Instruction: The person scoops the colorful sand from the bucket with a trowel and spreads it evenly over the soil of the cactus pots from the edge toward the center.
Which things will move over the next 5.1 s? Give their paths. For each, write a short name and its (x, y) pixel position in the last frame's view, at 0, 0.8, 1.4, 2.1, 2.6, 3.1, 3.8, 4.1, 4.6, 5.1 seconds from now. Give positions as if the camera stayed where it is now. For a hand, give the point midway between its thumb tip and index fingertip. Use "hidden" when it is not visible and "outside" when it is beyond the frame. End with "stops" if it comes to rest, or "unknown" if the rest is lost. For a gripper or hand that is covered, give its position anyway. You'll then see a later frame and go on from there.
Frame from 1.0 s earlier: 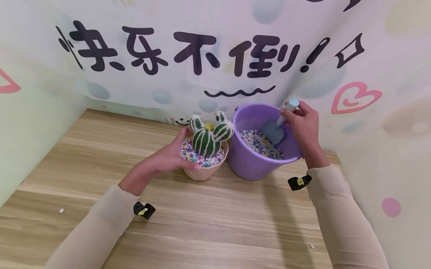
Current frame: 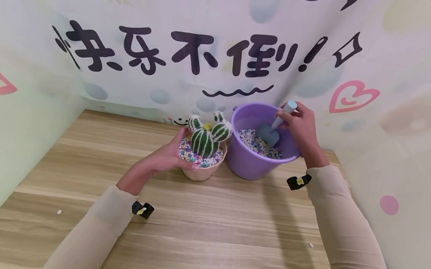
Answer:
right hand: (278, 110) (281, 108) (281, 110) (282, 111) (282, 110) (281, 110) (279, 110) (280, 111) (284, 108) (296, 104)

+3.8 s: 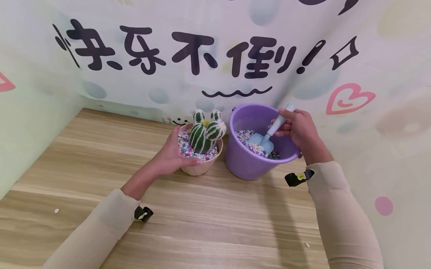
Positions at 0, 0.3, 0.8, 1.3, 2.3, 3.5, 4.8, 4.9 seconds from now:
light blue trowel: (270, 134) (271, 133) (271, 130) (274, 125) (282, 124) (276, 139) (255, 165) (253, 165)
cactus in a peach pot: (200, 147) (200, 148) (200, 149) (198, 153) (196, 155) stops
left hand: (194, 142) (195, 143) (194, 144) (189, 146) (187, 149) (185, 148) stops
right hand: (277, 111) (278, 112) (282, 109) (294, 105) (306, 111) (306, 128) (282, 154) (279, 156)

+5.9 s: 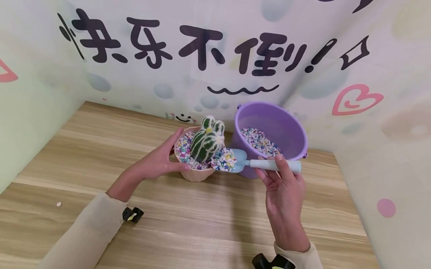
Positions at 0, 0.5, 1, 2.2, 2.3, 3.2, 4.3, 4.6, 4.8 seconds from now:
light blue trowel: (252, 163) (254, 162) (255, 160) (253, 153) (253, 153) (252, 153) (250, 140) (260, 134) (268, 131)
right hand: (278, 154) (280, 152) (280, 149) (273, 147) (272, 146) (272, 143) (261, 128) (273, 117) (285, 111)

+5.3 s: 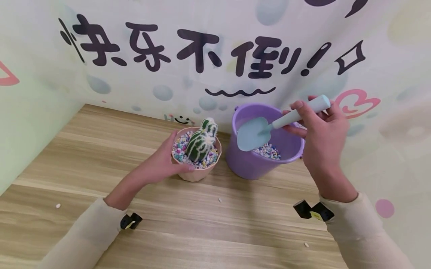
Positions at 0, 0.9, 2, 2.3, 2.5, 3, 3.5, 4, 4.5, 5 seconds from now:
light blue trowel: (278, 124) (288, 119) (275, 124) (271, 125) (266, 127) (266, 129) (268, 130) (270, 132) (268, 129) (273, 125)
right hand: (300, 102) (310, 99) (286, 108) (281, 108) (276, 110) (273, 111) (280, 111) (283, 112) (287, 111) (293, 109)

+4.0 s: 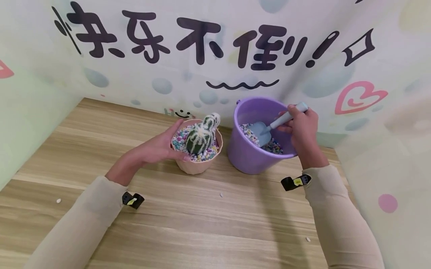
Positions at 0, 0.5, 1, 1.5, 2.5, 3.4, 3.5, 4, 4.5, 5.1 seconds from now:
light blue trowel: (273, 126) (271, 124) (276, 119) (280, 116) (271, 123) (262, 128) (261, 128) (260, 128) (259, 126) (256, 122)
right hand: (287, 106) (291, 105) (297, 103) (304, 102) (299, 108) (286, 110) (286, 110) (286, 110) (284, 106) (279, 104)

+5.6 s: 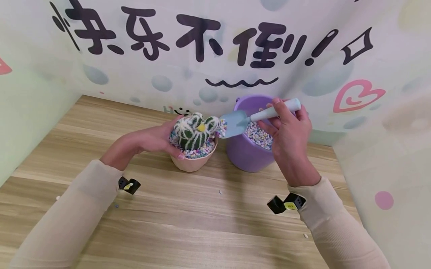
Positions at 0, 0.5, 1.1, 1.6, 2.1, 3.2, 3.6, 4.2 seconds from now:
light blue trowel: (255, 118) (252, 119) (245, 120) (253, 110) (272, 101) (279, 107) (274, 115) (272, 118)
cactus in a peach pot: (193, 143) (192, 143) (192, 143) (191, 142) (194, 143) (197, 134) (200, 130) (203, 125)
left hand: (188, 136) (187, 136) (187, 136) (184, 137) (184, 140) (190, 130) (194, 125) (196, 121)
right hand: (277, 99) (273, 98) (261, 98) (268, 85) (296, 73) (296, 83) (289, 88) (284, 93)

